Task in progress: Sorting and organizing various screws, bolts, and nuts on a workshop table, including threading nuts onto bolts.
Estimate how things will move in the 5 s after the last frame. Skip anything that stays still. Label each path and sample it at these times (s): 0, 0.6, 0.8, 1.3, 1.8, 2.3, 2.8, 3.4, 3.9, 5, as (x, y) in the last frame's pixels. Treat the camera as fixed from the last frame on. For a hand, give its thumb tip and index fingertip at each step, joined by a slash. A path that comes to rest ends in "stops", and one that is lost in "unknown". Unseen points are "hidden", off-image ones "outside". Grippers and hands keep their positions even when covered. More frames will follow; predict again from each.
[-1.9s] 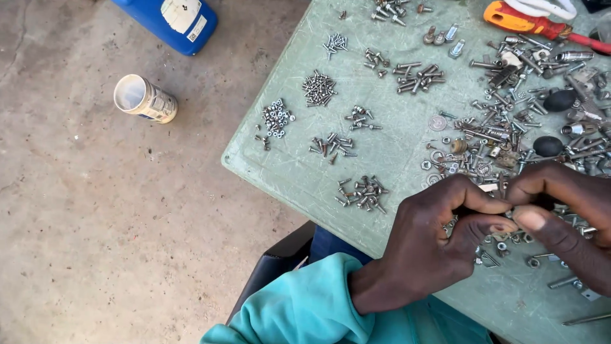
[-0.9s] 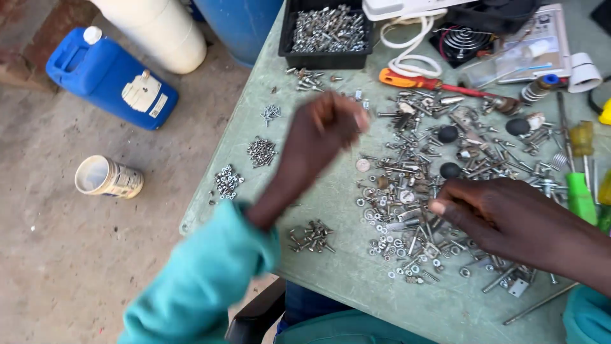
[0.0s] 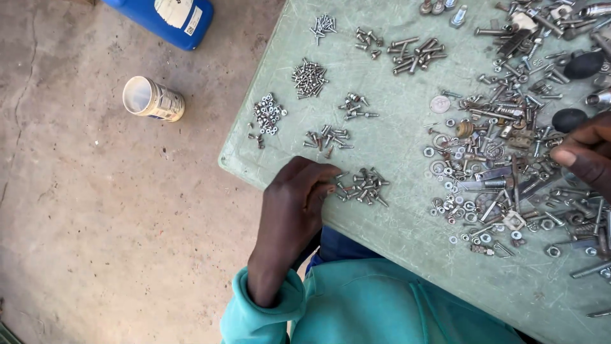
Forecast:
left hand: (325, 185)/(338, 173) (319, 170)/(329, 159) (332, 179)/(336, 166) (317, 185)/(335, 166) (335, 191)/(341, 187) (332, 181)/(339, 188) (321, 180)/(324, 174) (350, 195)/(344, 173) (360, 203)/(359, 195) (316, 151)/(319, 150)
right hand: (557, 153)/(564, 155) (557, 152)/(566, 155) (557, 152)/(566, 158) (560, 151)/(569, 161) (562, 152)/(577, 172) (563, 150)/(573, 162) (562, 154)/(573, 163) (561, 155)/(566, 156) stops

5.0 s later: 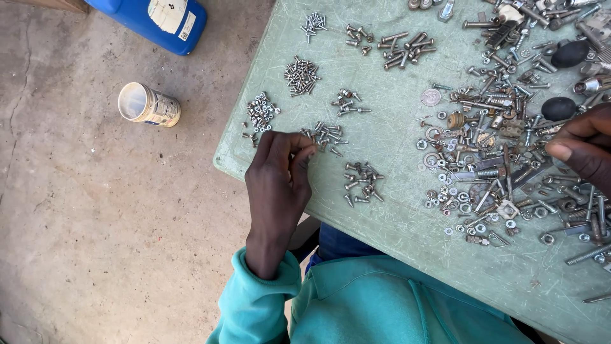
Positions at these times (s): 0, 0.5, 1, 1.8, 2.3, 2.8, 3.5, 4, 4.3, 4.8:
silver hex-head screw: hidden hidden hidden hidden (526, 36) (479, 180) outside hidden hidden hidden
left hand: (306, 148)/(309, 147) (382, 186)/(395, 155) (408, 190)/(426, 165) (377, 174)/(410, 158) (377, 184)/(414, 160) (472, 179)/(481, 166) outside (453, 89)/(518, 64) (433, 106)/(505, 87) (430, 101)/(449, 77)
right hand: (551, 147)/(554, 147) outside (599, 71)/(575, 62) (537, 48)/(528, 32) (537, 44)/(532, 31) (493, 188)/(500, 180) (588, 84)/(592, 88) (573, 108)/(554, 108) (571, 105)/(549, 99) (573, 73)/(556, 66)

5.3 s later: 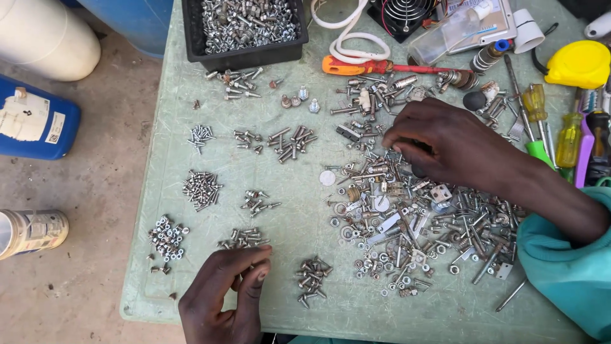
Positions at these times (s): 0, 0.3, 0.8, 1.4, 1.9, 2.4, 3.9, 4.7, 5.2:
long steel bolt: hidden hidden (407, 100) hidden hidden (273, 114) stops
left hand: (262, 261)/(270, 251) (312, 257)/(316, 248) (263, 301)/(272, 286) (323, 280)/(326, 263) (294, 302)/(288, 276) (360, 271)/(354, 242) (346, 190)/(351, 157) (339, 190)/(349, 157) (341, 187)/(347, 153)
right hand: (393, 149)/(382, 146) (375, 143)/(359, 132) (407, 120)/(412, 107) (321, 171)/(318, 160) (411, 158)/(399, 133) (436, 216)/(407, 199) (441, 236)/(428, 237) (446, 199)/(437, 172) (432, 167)/(428, 154)

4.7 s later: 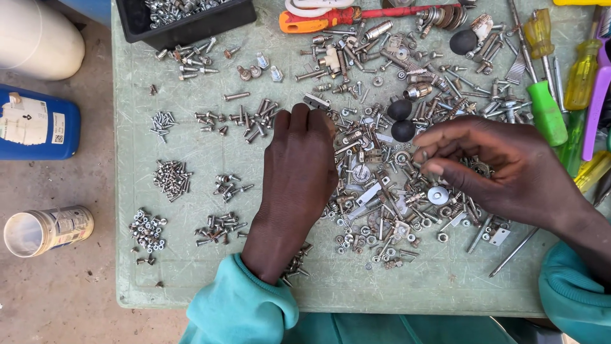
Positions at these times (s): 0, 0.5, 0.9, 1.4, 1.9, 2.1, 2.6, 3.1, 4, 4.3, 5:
round-head bolt: hidden hidden (300, 136) (266, 264) (196, 295) (255, 283) (293, 206) hidden hidden hidden hidden
left hand: (319, 170)/(323, 135) (321, 167)/(320, 130) (296, 152)/(287, 153) (261, 269)/(269, 252) (202, 298)/(190, 288) (253, 283)/(229, 264) (273, 277)/(243, 252) (266, 280)/(251, 261) (333, 185)/(322, 170) (321, 181)/(314, 166) (303, 219)/(297, 205)
right hand: (428, 173)/(416, 143) (407, 139)/(402, 125) (362, 142)/(361, 131) (371, 155)/(355, 145) (236, 241)/(204, 221) (263, 283)/(246, 269) (298, 217)/(292, 208) (348, 133)/(335, 101) (414, 185)/(397, 185) (364, 180)/(353, 168) (352, 176)/(354, 169)

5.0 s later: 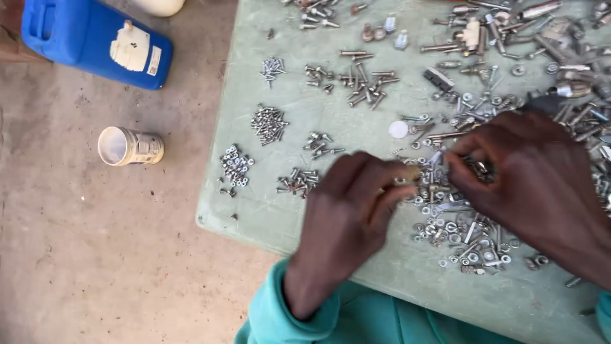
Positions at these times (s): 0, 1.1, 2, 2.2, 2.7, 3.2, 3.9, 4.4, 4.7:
brass threaded fitting: (411, 173) (411, 173) (402, 187) (391, 187) (385, 177) (388, 178) stops
short silver bolt: hidden hidden hidden hidden hidden hidden (466, 59) (458, 61) (469, 116)
left hand: (412, 189)/(407, 174) (285, 204)/(283, 203) (406, 192)/(412, 177) (388, 193)/(389, 175) (388, 189)/(389, 169) (417, 121)/(448, 100) (461, 70)/(462, 52) (456, 74)/(466, 53) (466, 131)/(467, 118)
right hand: (453, 163)/(458, 157) (498, 154)/(490, 136) (510, 199)/(490, 193) (509, 178)/(487, 158) (516, 177)/(480, 166) (528, 173)/(489, 166) (514, 120)/(493, 102) (530, 112)/(516, 106) (513, 121)/(499, 114)

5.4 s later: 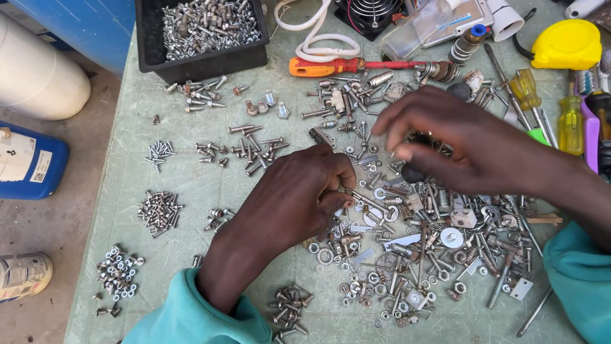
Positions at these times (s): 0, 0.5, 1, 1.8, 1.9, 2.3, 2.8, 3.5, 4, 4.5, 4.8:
short silver bolt: (346, 190) hidden hidden (391, 216) (386, 218) (363, 214) (362, 209) hidden hidden hidden hidden
thin silver screw: (394, 153) (437, 92) (397, 106) hidden hidden hidden hidden hidden hidden hidden hidden
left hand: (346, 204)/(347, 192) (351, 204)/(344, 192) (366, 184)/(352, 181) (373, 224)/(389, 213) (373, 234)/(381, 219) (353, 224)/(350, 209) (359, 226)/(354, 213) (197, 301)/(194, 281) (202, 296)/(203, 279) (334, 218)/(326, 207) (334, 176)/(346, 155)
right hand: (401, 152)/(396, 152) (446, 66)/(419, 86) (421, 101)/(392, 103) (401, 210)/(394, 189) (395, 218)/(390, 198) (378, 228)/(369, 207) (377, 210)/(369, 201) (392, 153)/(390, 140) (393, 157)/(386, 153) (401, 163)/(394, 157) (403, 157)/(371, 152)

